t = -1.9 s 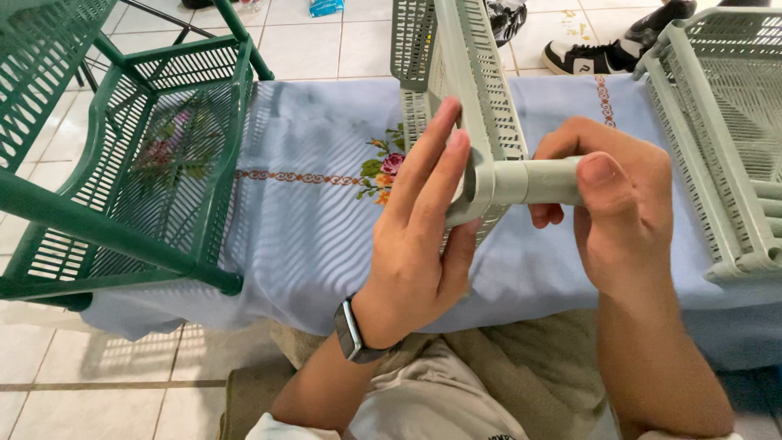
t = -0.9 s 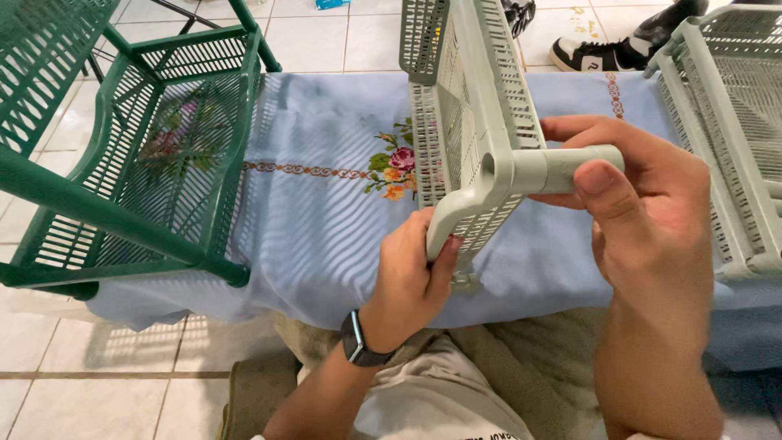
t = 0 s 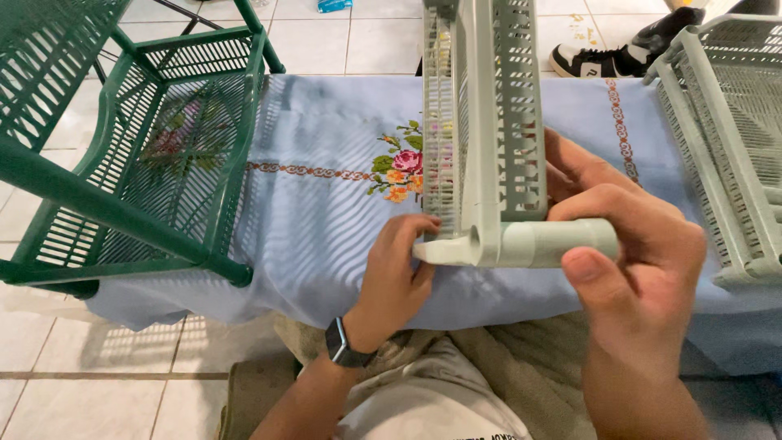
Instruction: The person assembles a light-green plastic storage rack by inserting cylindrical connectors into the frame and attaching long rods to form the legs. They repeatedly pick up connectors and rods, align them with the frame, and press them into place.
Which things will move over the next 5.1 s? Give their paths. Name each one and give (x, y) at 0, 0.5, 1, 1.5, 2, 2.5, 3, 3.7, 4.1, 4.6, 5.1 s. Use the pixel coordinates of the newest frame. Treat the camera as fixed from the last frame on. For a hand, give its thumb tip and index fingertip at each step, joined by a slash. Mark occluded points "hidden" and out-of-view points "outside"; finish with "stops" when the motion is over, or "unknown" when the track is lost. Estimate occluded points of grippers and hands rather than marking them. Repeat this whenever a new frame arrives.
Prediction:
light-green slotted basket tray: (479, 128) (455, 123) (448, 138) (461, 139) (454, 138) (453, 140) (471, 122) (494, 92) (487, 100) (446, 133) (435, 152)
light-green cylindrical connector: (577, 242) (486, 248) (457, 281) (449, 275) (445, 272) (444, 276) hidden hidden hidden hidden hidden
left hand: (430, 257)/(432, 228) (409, 184)/(404, 166) (396, 267)/(412, 234) (423, 276)/(421, 253) (419, 273)/(413, 251) (414, 251)/(412, 208) (486, 110)/(468, 29) (471, 194)/(464, 135) (451, 196)/(461, 166) (414, 223)/(434, 193) (417, 255)/(433, 229)
right hand: (569, 250)/(540, 229) (473, 254)/(477, 226) (450, 292)/(460, 264) (446, 287)/(454, 258) (442, 284)/(447, 252) (458, 247)/(475, 195) (442, 250)/(454, 186) (456, 221)/(494, 175) (479, 293)/(536, 225) (485, 303)/(509, 236) (456, 292)/(460, 276)

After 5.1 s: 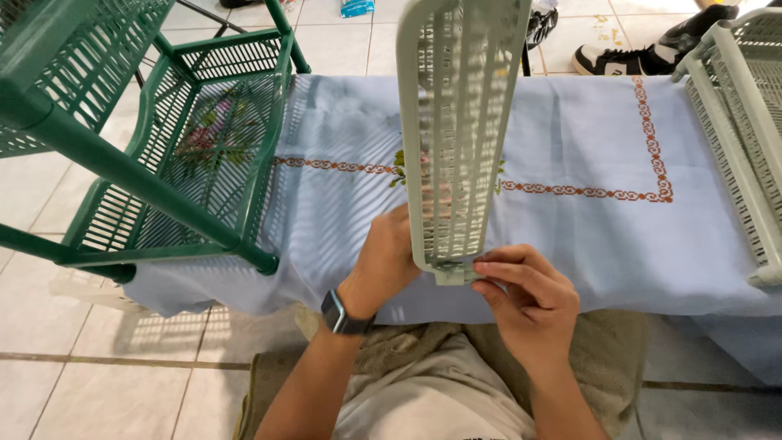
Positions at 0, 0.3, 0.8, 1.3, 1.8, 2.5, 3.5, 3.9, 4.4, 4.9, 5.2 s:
light-green slotted basket tray: (457, 141) (449, 146) (480, 137) (474, 137) (473, 137) (473, 136) (476, 135) (463, 138) (462, 143) (463, 127) (463, 127)
left hand: (438, 243)/(454, 216) (445, 286)/(446, 256) (444, 273)/(442, 250) (441, 274)/(442, 248) (441, 275)/(443, 247) (441, 276)/(443, 246) (442, 274)/(442, 249) (440, 273)/(435, 250) (434, 276)/(428, 253) (413, 296)/(392, 252) (478, 337)/(482, 328)
right hand: (476, 279)/(481, 263) (474, 283)/(478, 269) (470, 276)/(471, 259) (468, 278)/(472, 262) (468, 278)/(470, 261) (469, 278)/(472, 261) (468, 279)/(471, 261) (469, 277)/(475, 252) (461, 278)/(489, 220) (473, 290)/(494, 227) (505, 289)/(529, 236)

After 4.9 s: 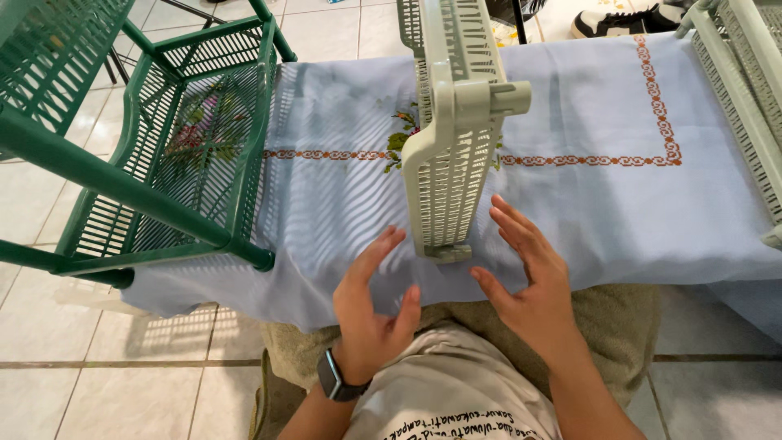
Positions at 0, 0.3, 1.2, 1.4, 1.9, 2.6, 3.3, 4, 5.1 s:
left hand: (412, 283)/(386, 240) (479, 321)/(481, 312) (754, 279)/(767, 252) outside outside outside outside outside outside
right hand: (474, 273)/(492, 207) (507, 270)/(528, 214) (733, 269)/(770, 222) (778, 267)/outside outside outside outside outside outside

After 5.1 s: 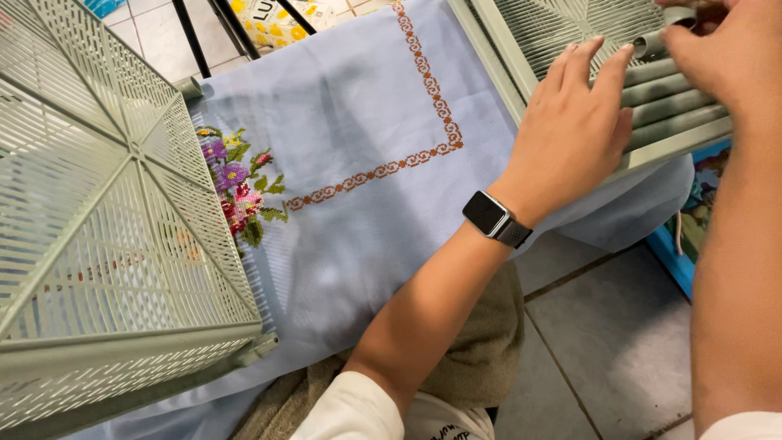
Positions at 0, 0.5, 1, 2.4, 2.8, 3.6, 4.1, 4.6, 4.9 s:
light-green cylindrical connector: (679, 16) (648, 59) (632, 75) (492, 153) (434, 198) (341, 266) (313, 267) (286, 280) (283, 280)
left hand: (623, 113)/(627, 43) (615, 117)/(611, 20) (616, 109)/(617, 52) (483, 173)/(477, 130) (431, 256)/(403, 201) (205, 403)/(196, 401) (181, 397)/(187, 390) (208, 388)/(214, 381) (236, 405)/(241, 397)
right hand: (671, 37)/(681, 20) (640, 76)/(642, 43) (659, 60)/(640, 48) (497, 161)/(503, 114) (441, 198)/(443, 155) (372, 247)/(365, 203) (351, 253)/(339, 211) (326, 261)/(315, 218) (323, 262)/(308, 221)

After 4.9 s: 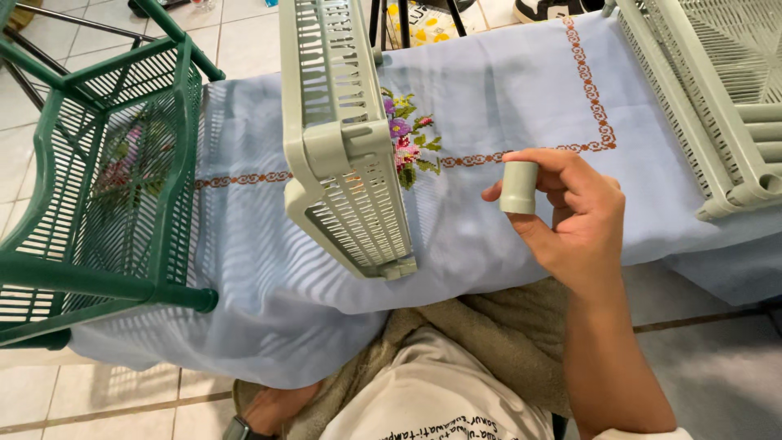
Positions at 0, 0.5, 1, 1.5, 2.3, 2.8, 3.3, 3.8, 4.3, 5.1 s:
light-green cylindrical connector: (519, 187) (505, 194) (509, 188) (502, 182) (486, 186) (480, 187) (477, 199) (462, 239) (445, 298) (443, 301)
left hand: (317, 342)/(319, 337) (329, 352)/(328, 346) (328, 359)/(326, 352) (346, 357)/(345, 348) (321, 327)/(321, 320) (307, 365)/(305, 357) (240, 384)/(219, 398) (363, 353)/(349, 332) (434, 327)/(436, 287) (429, 329)/(420, 294)
right hand: (503, 203)/(511, 161) (496, 208)/(496, 169) (498, 203)/(501, 164) (493, 194)/(493, 161) (478, 196)/(477, 166) (471, 199)/(470, 167) (470, 214)/(467, 176) (459, 254)/(456, 196) (468, 314)/(446, 251) (452, 322)/(455, 273)

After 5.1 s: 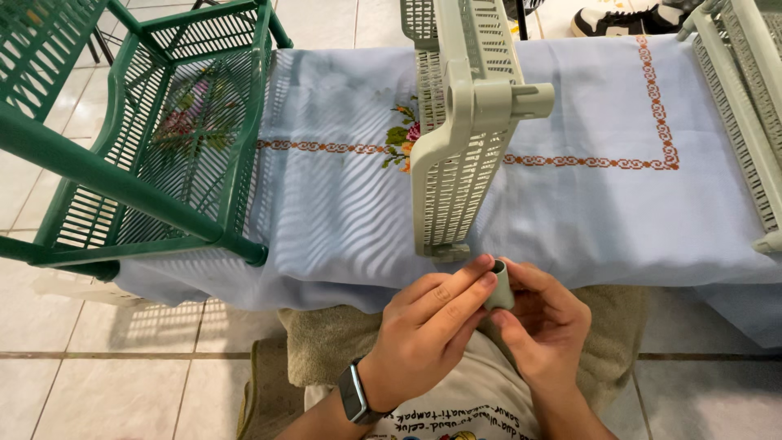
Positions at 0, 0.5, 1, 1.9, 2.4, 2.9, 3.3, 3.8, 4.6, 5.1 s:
light-green slotted basket tray: (463, 116) (463, 116) (463, 116) (462, 94) (454, 88) (460, 88) (462, 90) (470, 89) (480, 95) (479, 98)
light-green cylindrical connector: (499, 286) (516, 269) (598, 188) (576, 86) (548, 78) (554, 78) (552, 77) (558, 83) (585, 106) (557, 103)
left hand: (485, 308)/(490, 271) (487, 321)/(490, 274) (446, 242)/(423, 187) (448, 158)/(452, 85) (458, 123)/(450, 73) (461, 115)/(461, 66) (460, 121)/(464, 69) (465, 128)/(473, 73) (477, 140)/(487, 91) (476, 124)/(481, 83)
right hand: (498, 310)/(508, 264) (517, 288)/(525, 253) (608, 207)/(618, 175) (567, 112)/(615, 68) (543, 102)/(587, 39) (541, 102)/(585, 49) (541, 101)/(580, 48) (540, 118)/(593, 47) (563, 82)/(585, 67) (582, 72)/(587, 78)

